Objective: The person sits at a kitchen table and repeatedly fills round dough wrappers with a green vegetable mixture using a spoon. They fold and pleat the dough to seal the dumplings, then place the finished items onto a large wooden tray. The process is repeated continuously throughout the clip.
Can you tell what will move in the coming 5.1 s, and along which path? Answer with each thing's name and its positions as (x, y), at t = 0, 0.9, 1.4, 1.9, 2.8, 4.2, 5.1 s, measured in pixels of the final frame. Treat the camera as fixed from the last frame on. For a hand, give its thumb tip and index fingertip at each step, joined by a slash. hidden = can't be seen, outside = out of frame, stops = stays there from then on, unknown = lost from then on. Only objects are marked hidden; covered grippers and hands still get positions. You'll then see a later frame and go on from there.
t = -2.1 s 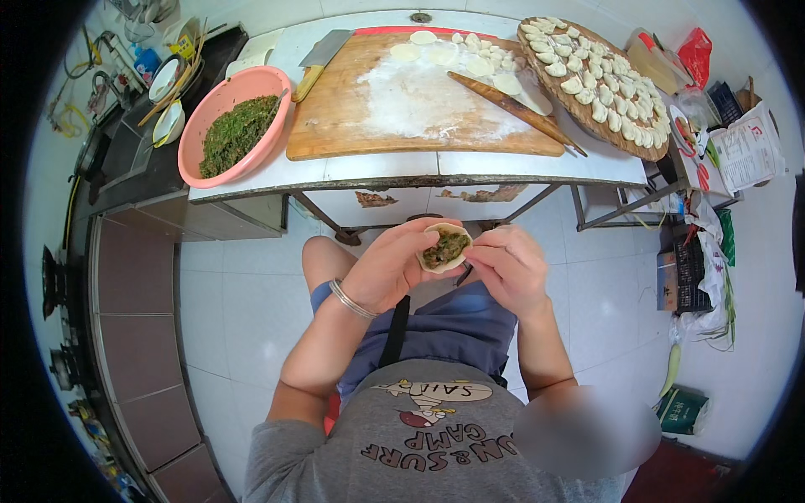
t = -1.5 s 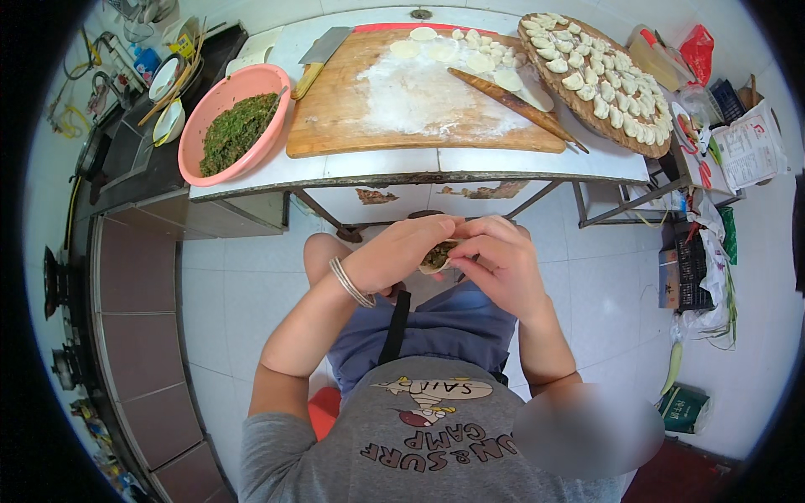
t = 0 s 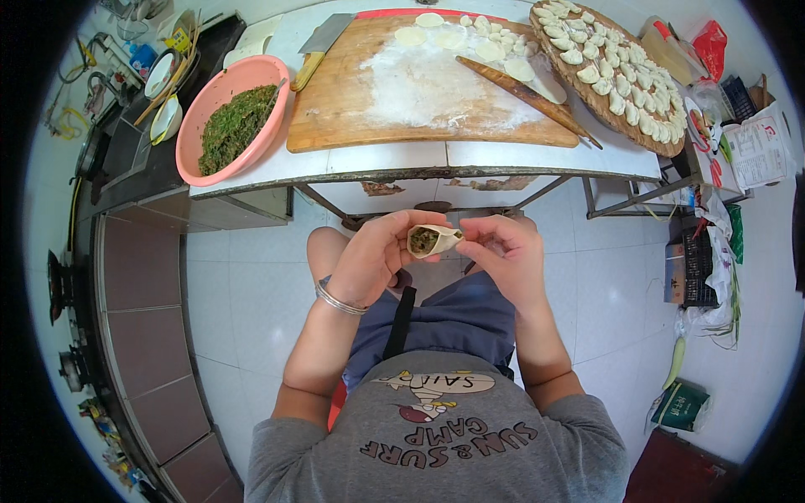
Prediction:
dumpling with green filling: (433, 240) (441, 244) (449, 233) (451, 233) (459, 245) (457, 249) (453, 257)
left hand: (400, 210)/(441, 221) (421, 214)/(455, 223) (413, 208)/(465, 205) (426, 219)/(464, 206) (441, 236)/(472, 217) (445, 234)/(474, 226) (448, 245)/(470, 242)
right hand: (462, 243)/(465, 228) (467, 247)/(466, 232) (472, 240)/(473, 226) (468, 248)/(474, 240) (470, 249)/(473, 240) (467, 251)/(473, 241) (464, 261)/(465, 252)

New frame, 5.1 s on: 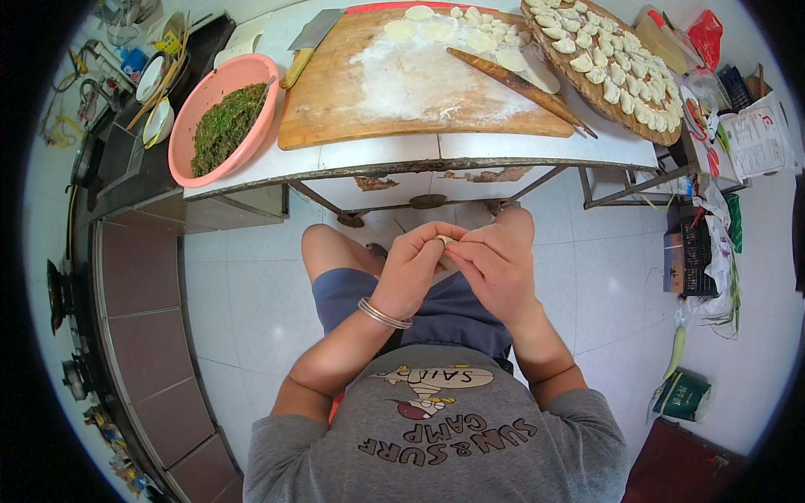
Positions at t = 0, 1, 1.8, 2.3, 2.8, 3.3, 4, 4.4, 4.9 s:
dumpling with green filling: (447, 250) (450, 250) (449, 254) (446, 256) (450, 258) (453, 257) (460, 264) (457, 239) (446, 214)
left hand: (441, 238)/(464, 235) (437, 231)/(466, 226) (443, 234)/(465, 219) (442, 246)/(465, 230) (443, 229)/(467, 220) (444, 239)/(479, 238) (440, 232)/(481, 246) (425, 211)/(468, 216) (398, 198)/(453, 187)
right hand: (458, 255)/(458, 245) (458, 252)/(459, 243) (458, 250)/(462, 244) (454, 257)/(459, 250) (457, 252)/(458, 242) (464, 245)/(465, 237) (471, 257)/(462, 242) (473, 235)/(468, 212) (468, 240)/(469, 231)

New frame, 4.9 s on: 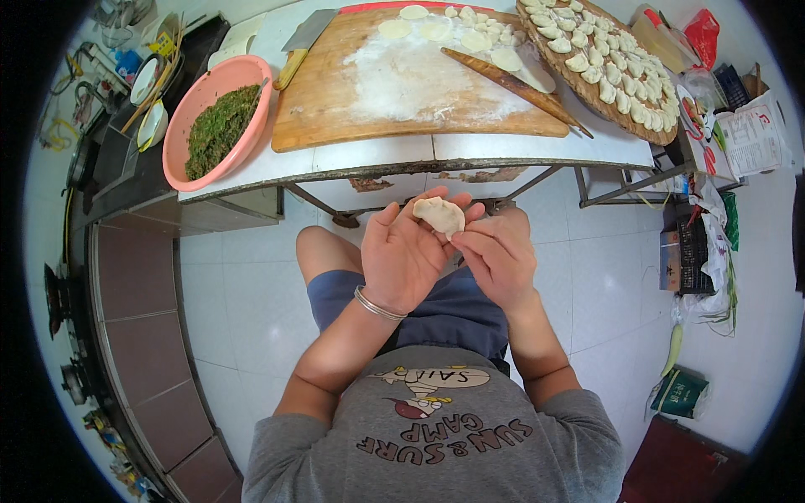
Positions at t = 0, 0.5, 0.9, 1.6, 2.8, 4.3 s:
dumpling with green filling: (440, 216) (440, 221) (441, 224) (448, 222) (456, 228) (464, 237)
left hand: (392, 201)/(447, 189) (397, 205)/(449, 191) (391, 198)/(453, 197) (404, 202)/(447, 191) (425, 198)/(464, 195) (450, 199)/(478, 203)
right hand: (463, 243)/(464, 234) (470, 236)/(474, 227) (485, 233)/(481, 223) (473, 232)/(481, 226) (486, 232)/(483, 224) (494, 232)/(490, 219)

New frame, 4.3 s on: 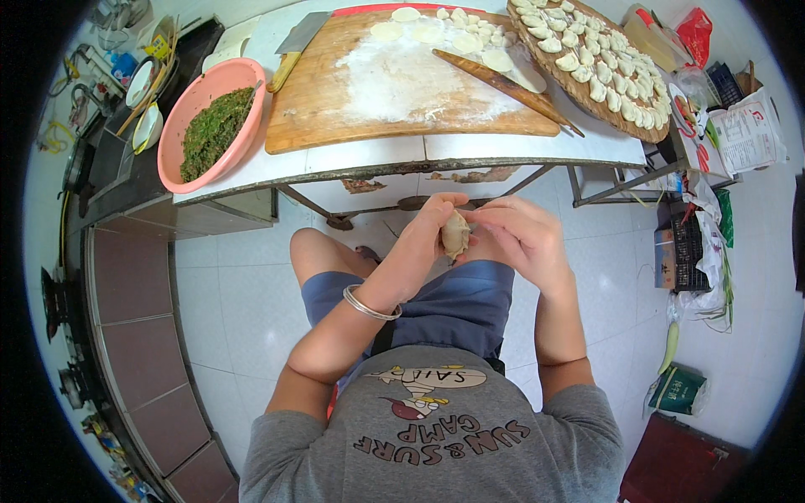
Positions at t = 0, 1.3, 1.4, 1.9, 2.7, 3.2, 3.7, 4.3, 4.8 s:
dumpling with green filling: (454, 234) (477, 223) (485, 217) (560, 138) (612, 84) (608, 86) (618, 81) (618, 81) hidden
round dough wrapper: (467, 43) (467, 43) (467, 43) (467, 43) (467, 43) (467, 43) (467, 43) (443, 67) (349, 34)
left hand: (440, 198)/(469, 202) (505, 126)/(528, 159) (515, 107)/(536, 139) (603, 51)/(602, 47) (622, 26)/(618, 46) (613, 28)/(612, 44) (478, 38)/(475, 47) (459, 69)/(448, 66) (347, 39)/(346, 35)
right hand: (485, 230)/(480, 217) (518, 174)/(513, 146) (529, 153)/(523, 120) (608, 43)/(610, 41) (641, 55)/(635, 46) (635, 52)/(629, 43) (563, 16)/(560, 9) (514, 40)/(511, 30) (411, 35)/(409, 26)

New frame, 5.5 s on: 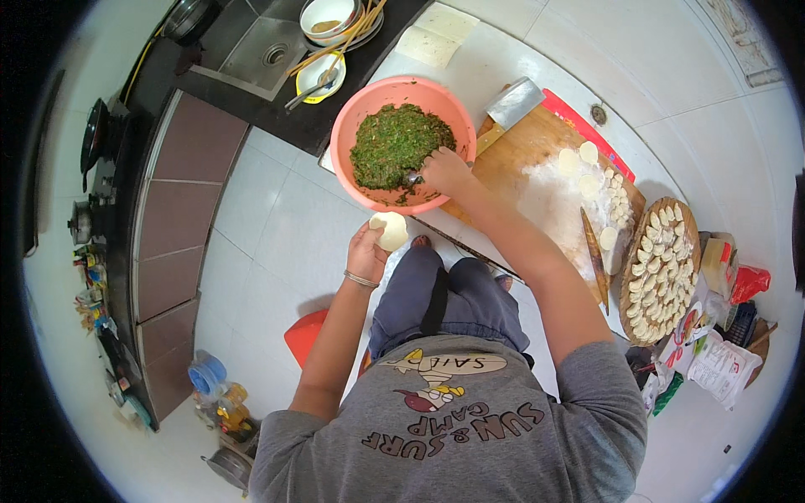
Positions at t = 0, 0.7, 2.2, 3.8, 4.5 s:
round dough wrapper: (389, 230) (371, 229) (402, 176) (400, 172) (401, 165)
metal spoon: (416, 177) (400, 165) (424, 175) (423, 161) (425, 165)
left hand: (378, 229)/(387, 216) (360, 229)/(370, 216) (370, 158)/(404, 154) (371, 154)/(401, 150) (370, 151)/(401, 146)
right hand: (432, 176)/(433, 176) (414, 180)/(416, 178) (451, 183)/(442, 176) (445, 174)/(439, 169) (447, 182)/(443, 173)

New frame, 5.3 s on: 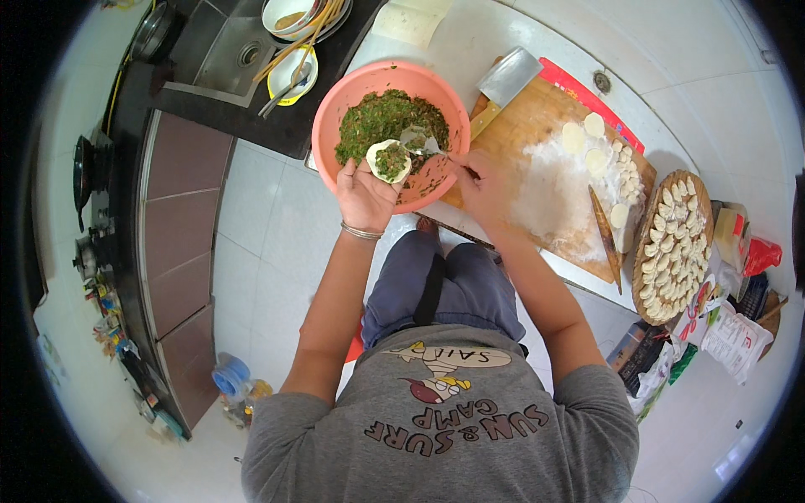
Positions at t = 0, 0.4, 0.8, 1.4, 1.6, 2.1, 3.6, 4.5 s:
round dough wrapper: (389, 161) (389, 168) (380, 169) (394, 169) (454, 192) (561, 281) (532, 328) (525, 318)
metal spoon: (430, 147) (421, 160) (420, 153) (422, 163) (423, 172) hidden hidden hidden
left hand: (350, 157)/(384, 138) (350, 158)/(382, 141) (340, 160)/(378, 146) (353, 162)/(396, 148) (417, 175)/(459, 168) (551, 262)/(570, 268) (533, 316)/(542, 318) (532, 304)/(538, 310)
right hand: (454, 171)/(450, 161) (453, 170)/(446, 163) (452, 167)/(447, 158) (425, 178)/(424, 176) (484, 191)/(484, 185) (564, 299)/(571, 296) (529, 344)/(532, 343) (532, 324)/(537, 323)

